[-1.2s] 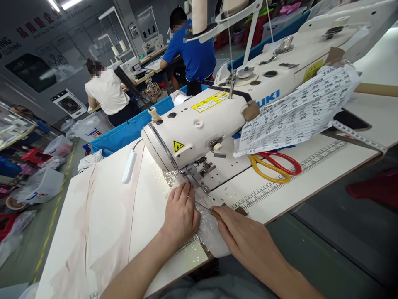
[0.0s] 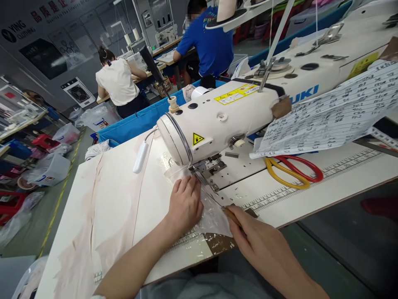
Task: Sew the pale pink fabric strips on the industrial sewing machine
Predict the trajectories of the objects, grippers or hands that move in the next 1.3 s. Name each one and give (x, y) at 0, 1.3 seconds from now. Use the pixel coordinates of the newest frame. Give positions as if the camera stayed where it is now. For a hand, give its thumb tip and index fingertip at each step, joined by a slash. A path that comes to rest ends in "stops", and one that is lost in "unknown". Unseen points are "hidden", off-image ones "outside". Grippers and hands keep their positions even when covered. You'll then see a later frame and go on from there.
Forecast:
pale pink fabric strip: (208, 213) (197, 183)
wooden-handled awl: (229, 213) (245, 213)
left hand: (200, 197)/(201, 182) (206, 203)/(204, 185)
right hand: (233, 218)/(224, 212) (240, 216)/(236, 211)

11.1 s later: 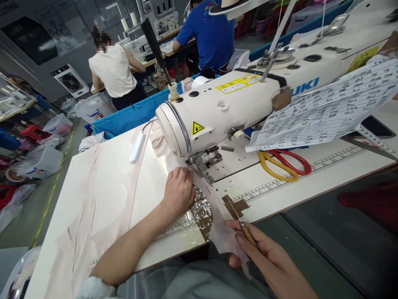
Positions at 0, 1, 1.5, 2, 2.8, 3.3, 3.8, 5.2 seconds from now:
pale pink fabric strip: (215, 208) (211, 207) (213, 201) (213, 203) (207, 205) (203, 186) (196, 182) (198, 182)
wooden-handled awl: (245, 230) (239, 223) (265, 249) (270, 278) (249, 274) (215, 188) (205, 180) (204, 180)
left hand: (189, 183)/(193, 173) (196, 186)/(197, 175) (195, 186)/(196, 174) (193, 183)/(193, 171) (185, 170)/(190, 172) (188, 166)/(188, 171) stops
right hand: (238, 228)/(225, 221) (230, 220)/(218, 217) (257, 251)/(241, 236) (266, 270)/(248, 261) (246, 275)/(225, 258) (221, 192)/(211, 184) (211, 185)/(203, 178) (208, 186)/(204, 177)

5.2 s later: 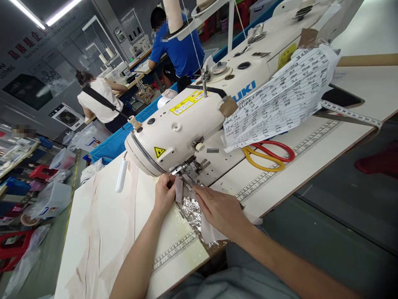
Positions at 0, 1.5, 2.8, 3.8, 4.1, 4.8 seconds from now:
pale pink fabric strip: (190, 193) (204, 206) (203, 210) (199, 217) (198, 216) (190, 222)
wooden-handled awl: (194, 190) hidden (223, 217) (207, 202) (205, 200) (202, 224)
left hand: (177, 179)/(176, 184) (180, 195)/(187, 183) (175, 191)/(184, 182) (179, 194)/(185, 185) (179, 192)/(183, 182) (176, 180)/(180, 182)

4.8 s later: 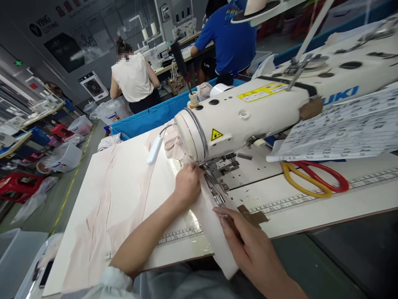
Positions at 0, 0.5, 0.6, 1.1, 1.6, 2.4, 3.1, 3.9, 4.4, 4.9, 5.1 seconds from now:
pale pink fabric strip: (208, 214) (208, 200) (207, 199) (206, 199) (207, 199) (224, 221) (227, 221) (224, 222) (216, 211) (218, 216) (219, 214)
wooden-handled awl: (229, 220) (221, 190) (221, 190) (219, 187) (219, 188) (255, 237) (244, 221) (231, 209) (223, 202) (229, 211) (235, 215)
left hand: (199, 172)/(202, 175) (196, 171)/(202, 174) (196, 172)/(202, 174) (197, 173)/(201, 173) (197, 172)/(198, 174) (202, 186)/(209, 178) (207, 193)/(212, 179) (211, 198)/(214, 182) (205, 190)/(208, 175) (207, 192)/(212, 180) (211, 195)/(212, 180)
right hand: (225, 218)/(215, 209) (224, 193)/(217, 186) (224, 193)/(217, 186) (222, 191)/(216, 183) (222, 191)/(217, 184) (264, 243)/(248, 232) (257, 227)/(241, 219) (243, 214)/(231, 210) (232, 204)/(224, 204) (237, 215)/(229, 213) (241, 219)/(232, 215)

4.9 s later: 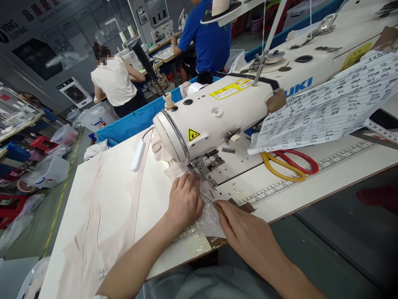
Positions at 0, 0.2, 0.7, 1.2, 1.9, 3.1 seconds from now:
pale pink fabric strip: (208, 214) (209, 212) (210, 202) (205, 190) (193, 178) (171, 164)
wooden-handled awl: (218, 208) (223, 211) (237, 215) (248, 211) (245, 210) (200, 193)
left hand: (197, 192)/(200, 179) (200, 194)/(200, 178) (203, 195)/(201, 179) (203, 196)/(201, 180) (204, 198)/(201, 182) (192, 186)/(193, 175)
right hand: (225, 211)/(218, 209) (229, 214)/(221, 211) (240, 216)/(231, 212) (246, 213)/(239, 211) (242, 213)/(237, 209) (204, 197)/(200, 192)

